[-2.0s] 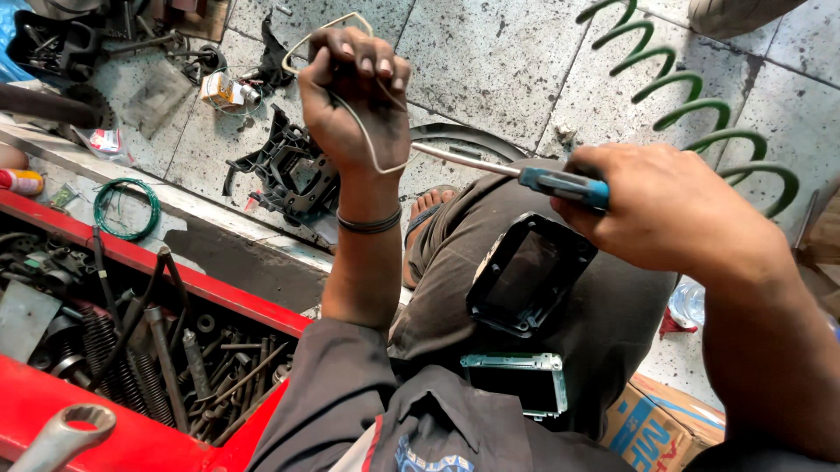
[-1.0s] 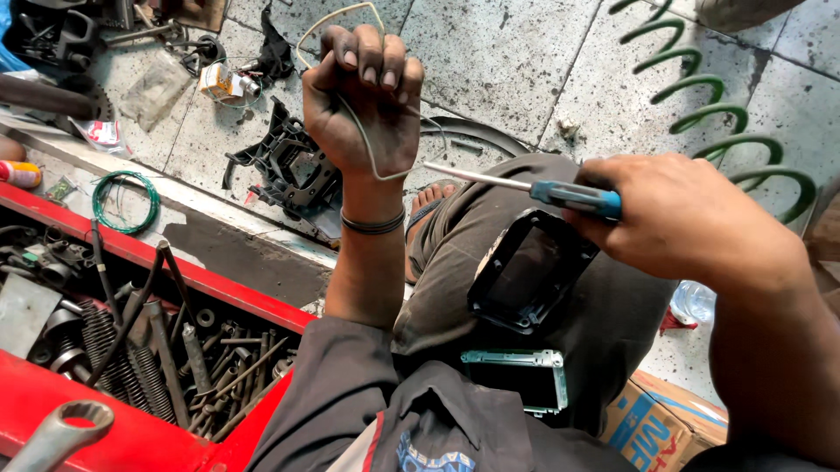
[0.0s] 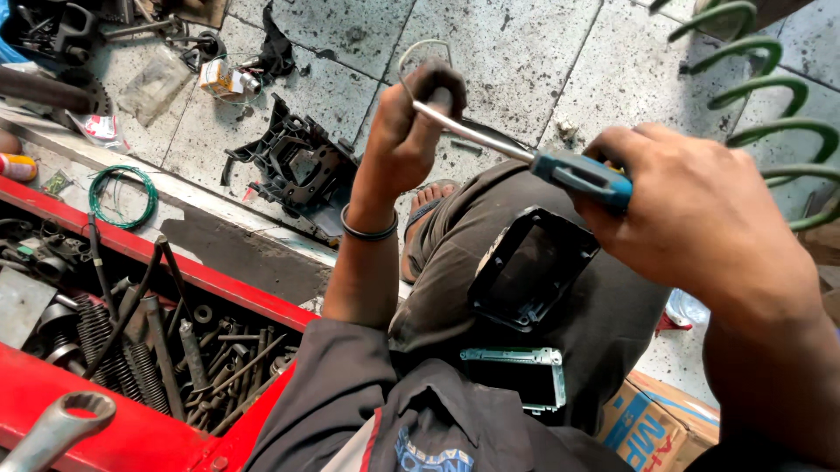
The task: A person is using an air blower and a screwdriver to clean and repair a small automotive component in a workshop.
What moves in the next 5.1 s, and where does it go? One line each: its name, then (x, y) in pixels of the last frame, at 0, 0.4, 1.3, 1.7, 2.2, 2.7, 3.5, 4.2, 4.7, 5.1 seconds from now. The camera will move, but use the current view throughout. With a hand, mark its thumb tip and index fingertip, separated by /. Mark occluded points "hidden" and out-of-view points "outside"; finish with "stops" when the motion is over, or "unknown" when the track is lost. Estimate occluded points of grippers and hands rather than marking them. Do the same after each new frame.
blue and black air blow gun: (575, 176) (605, 179) (607, 206) (573, 178) (589, 236) (562, 260) (616, 242) (573, 226) (617, 225) (713, 215)
thin white rubber gasket: (417, 81) (388, 113) (343, 116) (363, 125) (369, 123) (362, 131) (402, 127) (345, 141) (368, 115) (498, 188)
left hand: (445, 96)/(460, 111) (446, 104)/(461, 112) (356, 87)/(371, 95) (371, 87)/(387, 100) (374, 102)/(388, 119) (367, 94)/(386, 114) (436, 124)/(445, 141) (355, 90)/(373, 109) (402, 99)/(411, 101) (533, 260)/(500, 217)
right hand: (578, 199)/(598, 170) (591, 197)/(626, 200) (576, 241)/(591, 227) (586, 192)/(605, 168) (592, 281)/(572, 257) (627, 262)/(622, 245) (595, 277)/(597, 268) (575, 266)/(597, 256) (613, 268)/(616, 251) (671, 240)/(685, 224)

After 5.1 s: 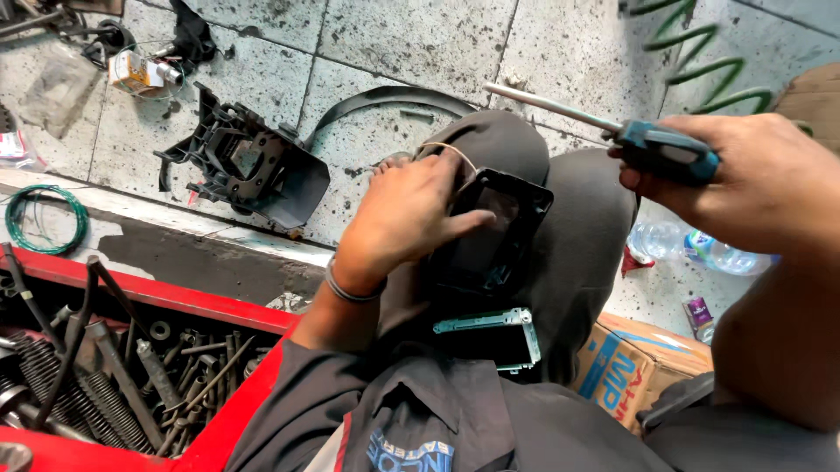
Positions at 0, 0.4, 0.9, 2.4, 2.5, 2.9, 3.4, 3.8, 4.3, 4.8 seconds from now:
blue and black air blow gun: (659, 148) (586, 103) (430, 41) (426, 98) (425, 100) (413, 108) (424, 97) (427, 72) (430, 78) (437, 68)
thin white rubber gasket: (446, 151) (260, 86) (249, 65) (219, 107) (219, 107) (232, 100) (237, 95) (251, 99) (253, 101) (238, 104)
black rectangular plastic frame: (493, 236) (327, 92) (284, 48) (255, 58) (256, 58) (284, 63) (292, 74) (306, 79) (316, 78) (298, 72)
left hand: (492, 220)/(453, 180) (329, 75)/(307, 85) (283, 51)/(265, 47) (242, 69)/(241, 83) (242, 71)/(242, 83) (238, 84)/(260, 82) (222, 63)/(257, 78) (254, 61)/(281, 79) (265, 63)/(289, 77) (242, 66)/(270, 81)
right hand: (621, 180)/(635, 162) (572, 130)/(580, 115) (427, 92)/(445, 76) (443, 114)/(441, 99) (441, 117)/(440, 100) (432, 128)/(428, 102) (434, 121)/(437, 100) (430, 98)/(439, 76) (431, 103)/(441, 81) (445, 93)/(455, 73)

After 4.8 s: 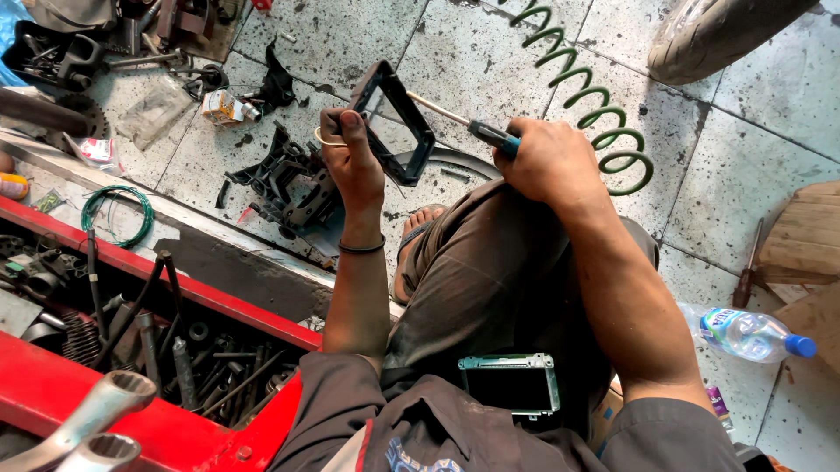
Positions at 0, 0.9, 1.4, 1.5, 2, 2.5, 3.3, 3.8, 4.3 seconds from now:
blue and black air blow gun: (492, 136) (490, 165) (488, 170) (491, 166) (485, 166) (479, 157) (482, 157) (476, 179) (471, 178)
thin white rubber gasket: (331, 142) (299, 154) (305, 156) (300, 155) (302, 151) (331, 153) (336, 152) (311, 153) (274, 165)
black rectangular plastic frame: (391, 123) (348, 112) (358, 113) (353, 111) (357, 112) (394, 124) (398, 132) (374, 124) (330, 114)
left hand: (344, 113)/(359, 127) (293, 125)/(307, 122) (298, 126)/(312, 121) (294, 126)/(306, 122) (305, 125)/(307, 112) (338, 127)/(354, 129) (344, 132)/(358, 132) (326, 129)/(333, 122) (274, 138)/(289, 131)
right hand: (497, 157)/(506, 142) (502, 182)/(502, 171) (500, 185)/(502, 174) (502, 185)/(507, 173) (492, 185)/(498, 167) (484, 169)/(490, 155) (491, 166)/(495, 152) (483, 186)/(503, 186) (492, 183)/(503, 180)

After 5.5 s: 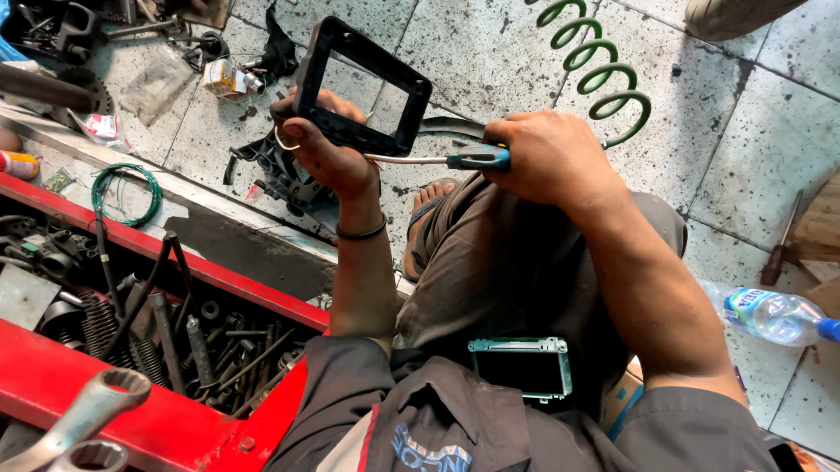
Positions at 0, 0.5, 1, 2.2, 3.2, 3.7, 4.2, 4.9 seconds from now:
blue and black air blow gun: (478, 159) (482, 159) (482, 159) (509, 115) (506, 139) (499, 129) (504, 132) (496, 135)
thin white rubber gasket: (287, 144) (282, 144) (280, 146) (313, 148) (278, 157) (299, 149) (301, 126) (321, 123)
black rectangular plastic frame: (362, 89) (359, 91) (361, 95) (382, 95) (342, 87) (378, 93) (387, 96) (406, 103)
left hand: (282, 126)/(311, 103) (281, 128)/(297, 101) (280, 127)/(298, 102) (330, 124)/(343, 112) (287, 128)/(298, 116) (305, 127)/(318, 106) (298, 106)/(350, 97) (331, 102)/(356, 97)
right hand: (491, 171)/(489, 145) (490, 165)/(504, 155) (502, 167)/(511, 160) (503, 124)/(527, 117) (516, 154)/(536, 146) (502, 142)/(517, 131) (506, 141)/(528, 127) (499, 149)/(517, 136)

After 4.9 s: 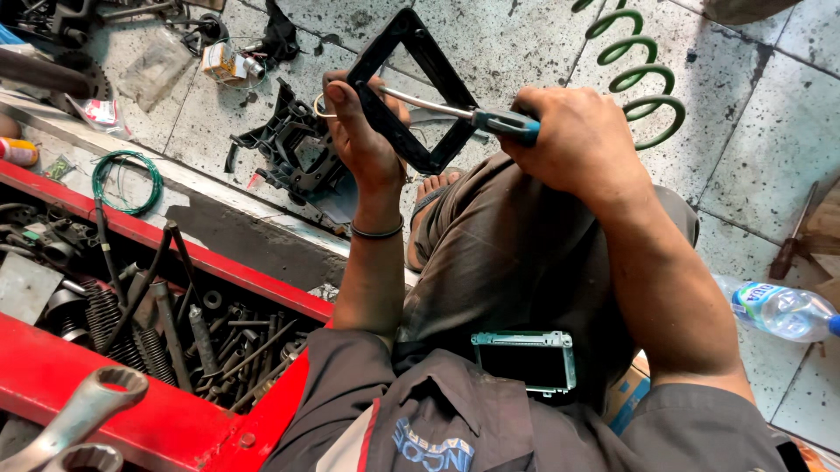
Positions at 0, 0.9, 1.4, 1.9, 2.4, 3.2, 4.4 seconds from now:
blue and black air blow gun: (504, 125) (506, 135) (496, 139) (496, 135) (495, 136) (495, 143) (504, 137)
thin white rubber gasket: (323, 113) (264, 149) (276, 146) (304, 131) (307, 135) (268, 147) (273, 145)
black rectangular plastic frame: (411, 92) (338, 78) (358, 81) (395, 86) (398, 89) (350, 80) (352, 82)
left hand: (333, 90)/(359, 85) (256, 126)/(291, 109) (272, 122)/(299, 102) (302, 111)/(323, 90) (317, 115)/(325, 83) (262, 124)/(301, 107) (266, 120)/(299, 105)
right hand: (507, 139)/(526, 126) (508, 144)/(534, 136) (496, 149)/(515, 135) (497, 146)/(520, 133) (495, 145)/(522, 134) (493, 151)/(515, 139) (498, 147)/(531, 139)

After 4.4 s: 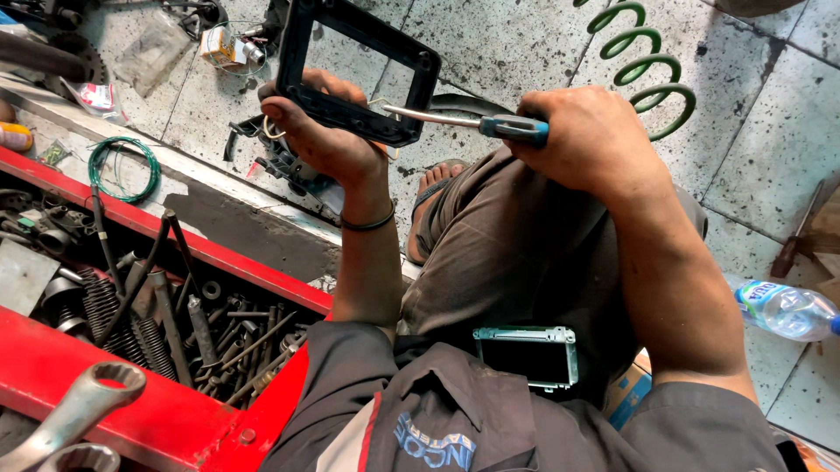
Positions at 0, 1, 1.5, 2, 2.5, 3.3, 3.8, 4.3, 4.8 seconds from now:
blue and black air blow gun: (512, 128) (523, 121) (519, 130) (522, 133) (514, 128) (519, 113) (527, 113) (506, 151) (507, 145)
thin white rubber gasket: (274, 132) (282, 158) (273, 156) (288, 173) (325, 181) (292, 147) (297, 118) (272, 129) (265, 149)
black rectangular plastic frame: (357, 68) (349, 69) (344, 72) (346, 76) (384, 78) (380, 85) (408, 91) (381, 85) (361, 81)
left hand: (267, 107)/(302, 91) (291, 126)/(305, 104) (282, 122)/(292, 99) (294, 141)/(293, 109) (394, 163)/(367, 137) (320, 114)/(335, 113) (305, 96)/(335, 83) (282, 106)/(320, 82) (271, 125)/(296, 99)
right hand: (506, 139)/(539, 131) (532, 130)/(558, 125) (524, 138)/(552, 131) (527, 145)/(552, 135) (528, 139)/(544, 122) (524, 122)/(542, 106) (523, 120)/(540, 101) (510, 155)/(525, 141) (510, 147)/(525, 133)

